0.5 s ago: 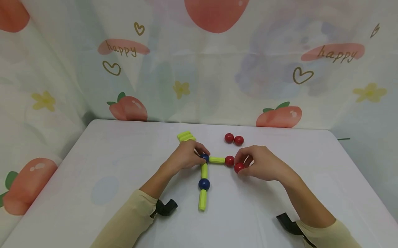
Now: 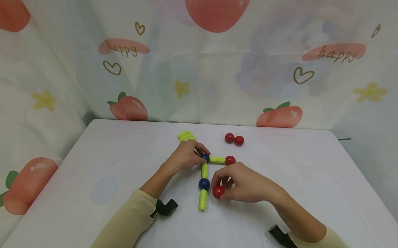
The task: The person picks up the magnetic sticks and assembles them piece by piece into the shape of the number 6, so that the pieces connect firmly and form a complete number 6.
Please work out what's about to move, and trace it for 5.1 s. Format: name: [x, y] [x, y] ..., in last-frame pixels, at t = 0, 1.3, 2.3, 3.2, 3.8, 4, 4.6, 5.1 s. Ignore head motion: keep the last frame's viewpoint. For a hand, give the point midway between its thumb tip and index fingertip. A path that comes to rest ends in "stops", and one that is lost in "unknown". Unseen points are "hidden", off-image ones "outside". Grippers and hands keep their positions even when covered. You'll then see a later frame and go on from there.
red magnetic ball: [219, 192] [202, 220] [204, 218] stops
left hand: [215, 158] [215, 158] [215, 158] [214, 158] [215, 158] [215, 158] [209, 155] [196, 141]
right hand: [223, 193] [207, 222] [209, 219] [219, 187] [234, 158] stops

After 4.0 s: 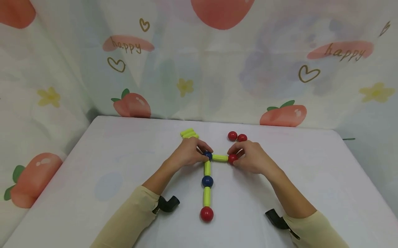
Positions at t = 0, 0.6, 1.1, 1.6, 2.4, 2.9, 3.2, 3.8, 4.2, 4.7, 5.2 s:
yellow-green magnetic stick: [192, 136] [192, 136] [192, 136] [193, 138] [193, 143] [197, 149] [202, 153] [219, 170] [224, 178] [224, 180] [224, 181]
left hand: [218, 156] [212, 153] [199, 139] [200, 138] [200, 143] [205, 148] [210, 154] [229, 171] [234, 178] [235, 181] [235, 181]

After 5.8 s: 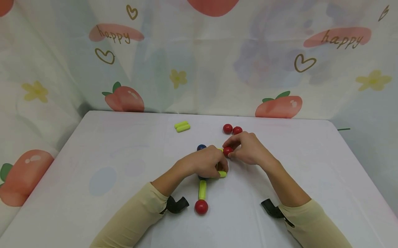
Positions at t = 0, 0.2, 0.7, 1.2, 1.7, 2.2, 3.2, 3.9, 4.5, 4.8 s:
left hand: [231, 174] [231, 174] [228, 176] [230, 176] [230, 176] [231, 174] [219, 151] [194, 130] [191, 130] [191, 131]

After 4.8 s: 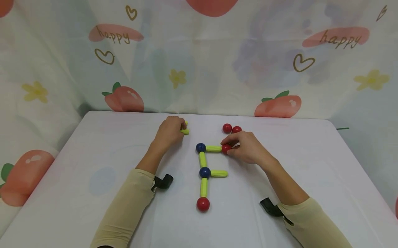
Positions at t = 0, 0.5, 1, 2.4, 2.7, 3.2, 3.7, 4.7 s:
yellow-green magnetic stick: [183, 132] [184, 134] [198, 149] [226, 206] [225, 208] [222, 207] [221, 205] [218, 206]
left hand: [190, 131] [192, 134] [207, 149] [235, 208] [233, 210] [231, 209] [229, 208] [211, 203]

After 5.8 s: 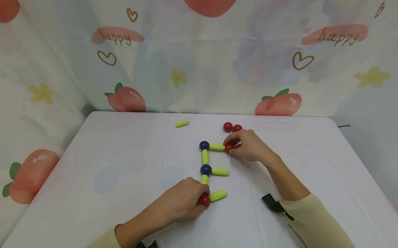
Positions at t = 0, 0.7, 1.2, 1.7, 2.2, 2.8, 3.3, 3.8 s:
red magnetic ball: [237, 129] [237, 129] [237, 129] [237, 129] [237, 129] [237, 129] [237, 129] [245, 138]

